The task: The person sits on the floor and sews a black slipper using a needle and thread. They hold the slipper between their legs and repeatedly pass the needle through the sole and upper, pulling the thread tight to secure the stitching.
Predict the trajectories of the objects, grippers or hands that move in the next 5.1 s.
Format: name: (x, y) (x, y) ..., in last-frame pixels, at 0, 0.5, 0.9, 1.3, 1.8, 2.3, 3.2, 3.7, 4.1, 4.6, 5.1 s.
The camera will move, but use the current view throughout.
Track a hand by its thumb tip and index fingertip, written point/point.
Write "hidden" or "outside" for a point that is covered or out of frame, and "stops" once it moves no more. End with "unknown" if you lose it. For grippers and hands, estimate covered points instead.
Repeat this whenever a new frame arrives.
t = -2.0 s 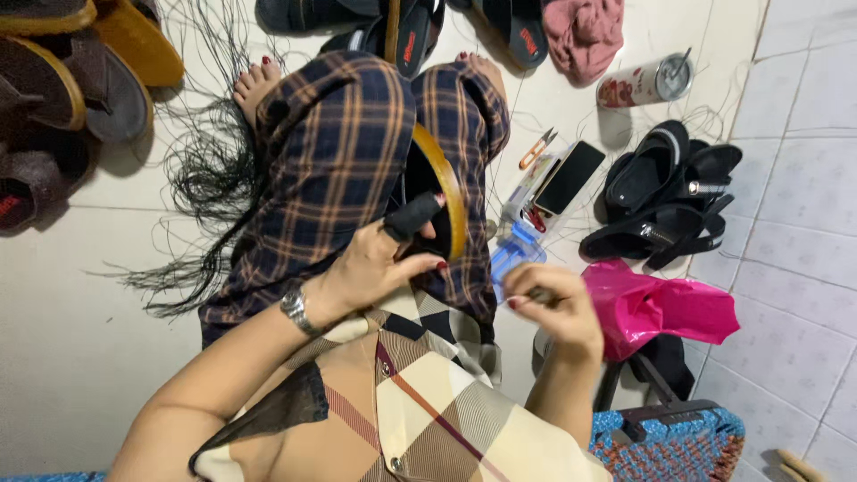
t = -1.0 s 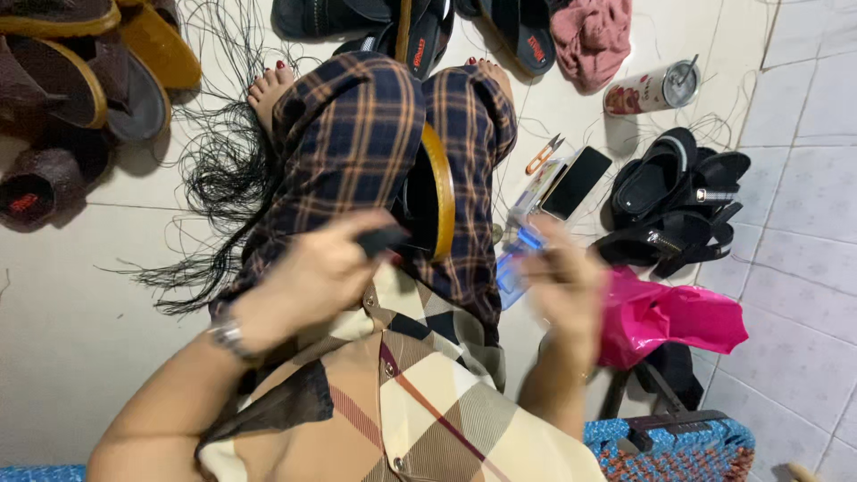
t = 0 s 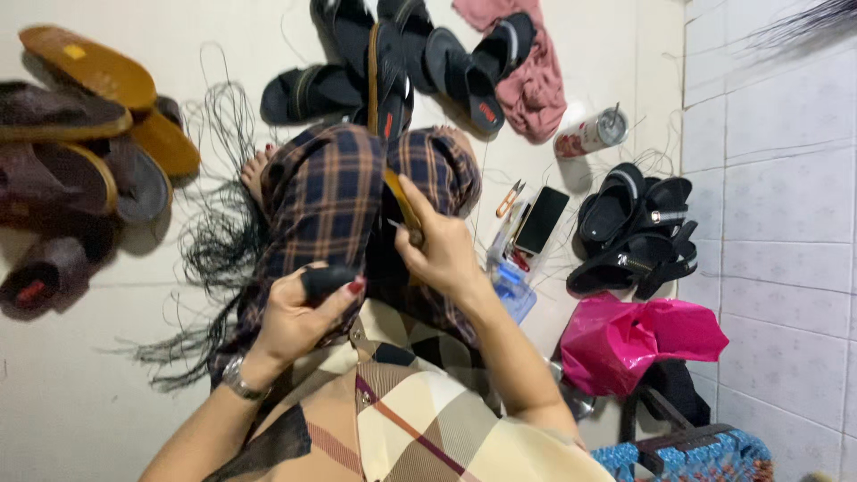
black slipper with tan sole: (396, 221) (403, 208) (403, 208) (403, 208) (403, 208) (403, 208) (403, 208) (403, 208) (405, 201) (411, 196) (415, 198)
wooden-handled sewing awl: (412, 234) (761, 163) (500, 259) (451, 268) (452, 266) (452, 266) (455, 262) (466, 294) (463, 289) (464, 286) (469, 284)
left hand: (358, 288)/(351, 292) (99, 269)/(112, 252) (169, 280)/(139, 284) (260, 279)/(245, 263) (272, 281)/(258, 261) (276, 284)/(263, 264) (276, 280)/(250, 293) (329, 280)/(309, 253) (407, 296)/(412, 234) (411, 288)/(420, 234) (415, 287)/(427, 232)
right hand: (399, 235)/(400, 180) (769, 127)/(766, 98) (491, 259)/(492, 225) (436, 268)/(441, 238) (436, 267)/(443, 238) (437, 266)/(442, 239) (436, 263)/(439, 238) (466, 305)/(444, 268) (459, 307)/(427, 283) (459, 304)/(425, 276) (467, 303)/(431, 274)

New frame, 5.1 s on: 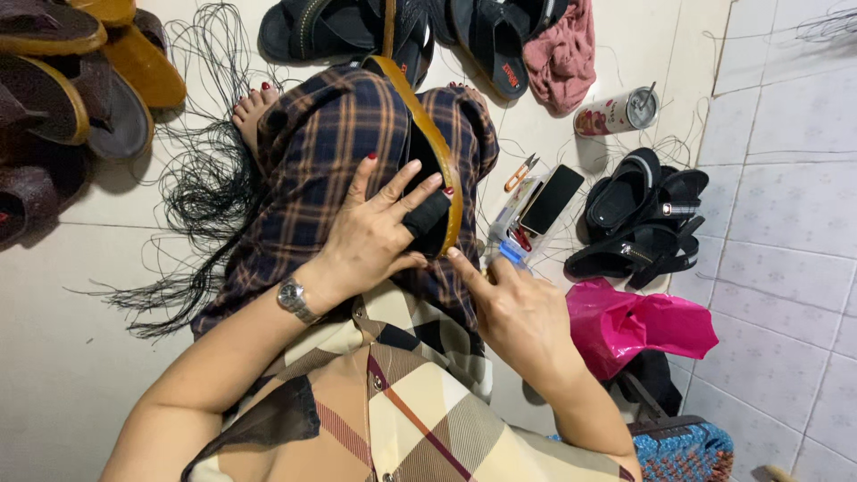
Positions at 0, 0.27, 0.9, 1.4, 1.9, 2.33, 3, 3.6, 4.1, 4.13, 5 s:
wooden-handled sewing awl: (486, 268) (485, 267) (463, 259) (444, 274) (435, 270) (486, 318) (517, 303) (485, 295) (459, 288) (458, 287) (473, 281)
left hand: (422, 259)/(443, 202) (426, 254)/(429, 218) (424, 251)/(433, 204) (412, 283)/(381, 289) (408, 280)/(410, 262) (411, 271)/(414, 243) (437, 265)/(435, 237) (290, 215)/(269, 239) (406, 261)/(401, 256) (407, 259)/(403, 252) (113, 163)/(64, 176)
right hand: (481, 288)/(446, 252) (482, 295)/(452, 252) (457, 268)/(439, 252) (450, 290)/(451, 271) (449, 282)/(441, 270) (460, 320)/(459, 287) (482, 309)/(488, 290) (600, 319)/(602, 294) (425, 284)/(430, 274) (425, 282)/(429, 278) (473, 300)/(453, 264)

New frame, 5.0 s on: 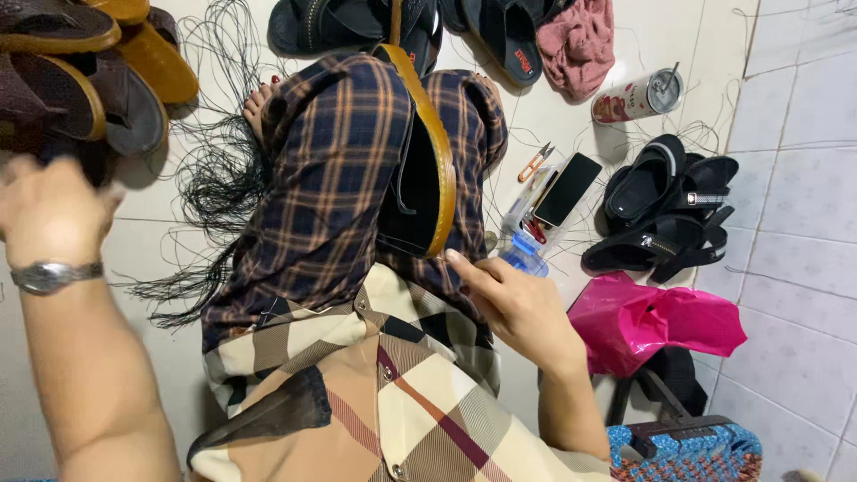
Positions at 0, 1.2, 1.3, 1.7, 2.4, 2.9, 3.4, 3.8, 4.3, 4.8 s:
wooden-handled sewing awl: (474, 272) (463, 255) (462, 252) (450, 275) (471, 290) (487, 301) (481, 294) (477, 291) (472, 287) (466, 283)
left hand: (122, 156)/(77, 169) (422, 256)/(399, 233) (421, 255)/(398, 233) (396, 295)/(381, 283) (410, 284)/(425, 259) (427, 266)/(429, 241) (401, 267)/(396, 260) (353, 236)/(315, 260) (402, 268)/(402, 255) (411, 276)/(392, 286)
right hand: (475, 291)/(454, 254) (463, 264)/(443, 244) (460, 262)/(442, 242) (454, 292)/(448, 277) (502, 332)/(472, 289) (454, 308)/(461, 304) (456, 299)/(445, 296) (528, 292)/(527, 284) (505, 265)/(510, 238) (434, 273)/(435, 276)

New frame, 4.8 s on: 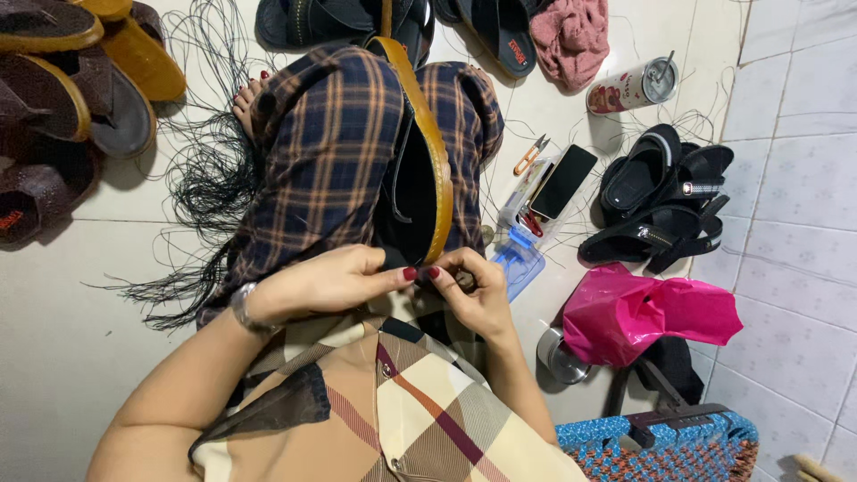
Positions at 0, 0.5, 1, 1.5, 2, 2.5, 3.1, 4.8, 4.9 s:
black slipper with tan sole: (420, 155) (420, 155) (420, 155) (423, 148) (423, 141) (413, 164) (431, 174) (418, 167) (418, 167)
wooden-handled sewing awl: (463, 278) (462, 277) (471, 275) (476, 270) (453, 261) (424, 280) hidden hidden (476, 295)
left hand: (407, 273)/(388, 284) (405, 222)/(381, 237) (141, 144)/(127, 178) (417, 266)/(431, 201) (422, 258)/(420, 210) (393, 306)/(384, 282) (410, 290)/(423, 265) (272, 247)/(275, 253) (388, 285)/(381, 276)
right hand: (431, 269)/(432, 272) (431, 261)/(429, 269) (475, 294)/(453, 258) (469, 285)/(441, 256) (457, 272)/(432, 251) (446, 298)/(434, 276) (494, 325)/(471, 292) (609, 291)/(621, 268) (459, 294)/(468, 261)

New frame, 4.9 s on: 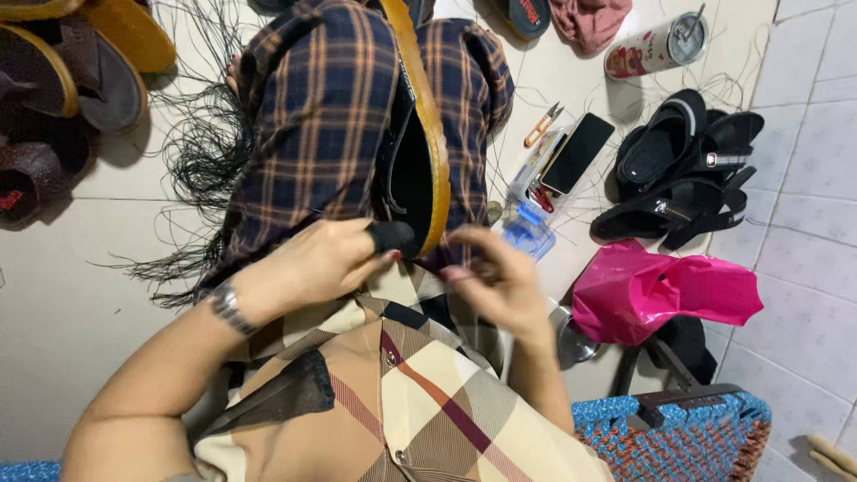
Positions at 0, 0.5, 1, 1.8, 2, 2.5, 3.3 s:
wooden-handled sewing awl: (482, 273) (462, 256) (454, 260) (454, 250) (438, 244) (439, 252) (490, 280)
left hand: (388, 263)/(382, 253) (404, 220)/(383, 224) (94, 113)/(58, 147) (416, 254)/(394, 215) (417, 251)/(400, 206) (394, 272)/(403, 260) (421, 249)/(424, 217)
right hand: (464, 272)/(474, 237) (427, 248)/(428, 251) (469, 278)/(444, 242) (461, 268)/(436, 234) (439, 256)/(430, 232) (454, 270)/(446, 255) (450, 294)/(456, 292)

